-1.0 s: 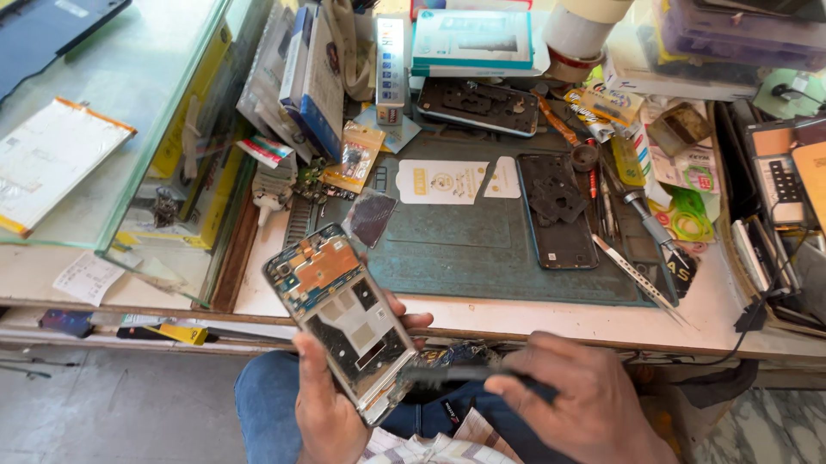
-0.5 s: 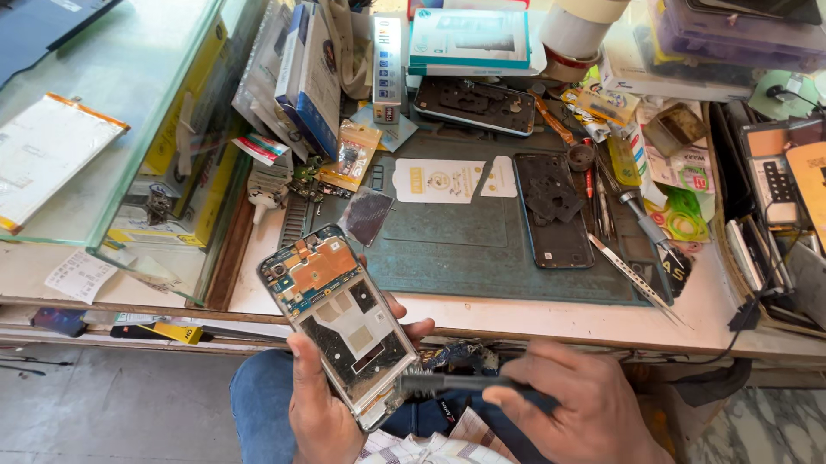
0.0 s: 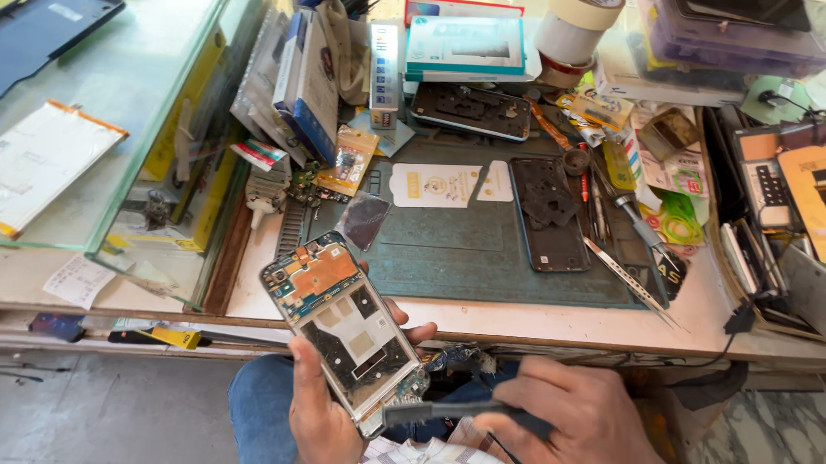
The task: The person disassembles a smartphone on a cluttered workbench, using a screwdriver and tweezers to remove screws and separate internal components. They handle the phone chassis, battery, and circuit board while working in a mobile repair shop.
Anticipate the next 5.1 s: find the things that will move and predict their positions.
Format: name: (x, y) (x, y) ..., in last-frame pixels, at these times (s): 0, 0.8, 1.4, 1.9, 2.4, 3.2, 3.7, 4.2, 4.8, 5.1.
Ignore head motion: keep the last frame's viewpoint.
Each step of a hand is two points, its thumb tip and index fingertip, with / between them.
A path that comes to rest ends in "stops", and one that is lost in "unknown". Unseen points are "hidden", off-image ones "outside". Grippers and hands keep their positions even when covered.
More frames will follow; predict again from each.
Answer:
opened smartphone chassis: (343, 331) (340, 324) (340, 317) (339, 315) (351, 310) (355, 309) (354, 306) (352, 309) (355, 309) (359, 308)
black cleaning brush: (462, 412) (463, 404) (488, 373) (487, 374) (510, 358) (511, 346) (509, 346) stops
left hand: (287, 346)/(344, 282) (282, 335)/(349, 277) (291, 328)/(364, 283) (291, 327)/(363, 283) (307, 326)/(367, 270) (299, 311)/(377, 276) (300, 309)/(375, 275) (301, 313)/(375, 277) (305, 314)/(380, 276) (312, 313)/(383, 280)
right hand: (501, 411)/(518, 397) (499, 397)/(513, 381) (505, 391)/(521, 379) (509, 388)/(518, 378) (529, 371)/(541, 357) (529, 355)/(540, 348) (526, 357)/(534, 349) stops

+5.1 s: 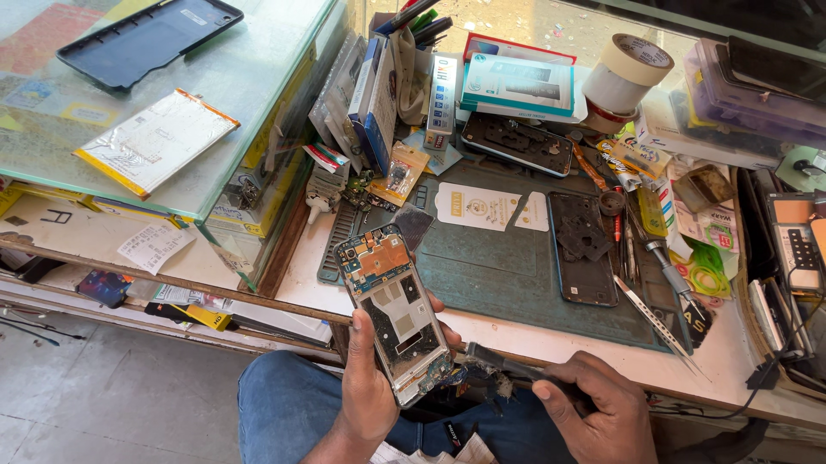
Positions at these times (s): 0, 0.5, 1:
black cleaning brush: (524, 372) (451, 390) (425, 388)
left hand: (352, 313)/(420, 291) (365, 311)/(437, 307) (366, 312)/(436, 307)
right hand: (542, 383)/(548, 380) (459, 397)/(435, 366) (441, 401)/(425, 377)

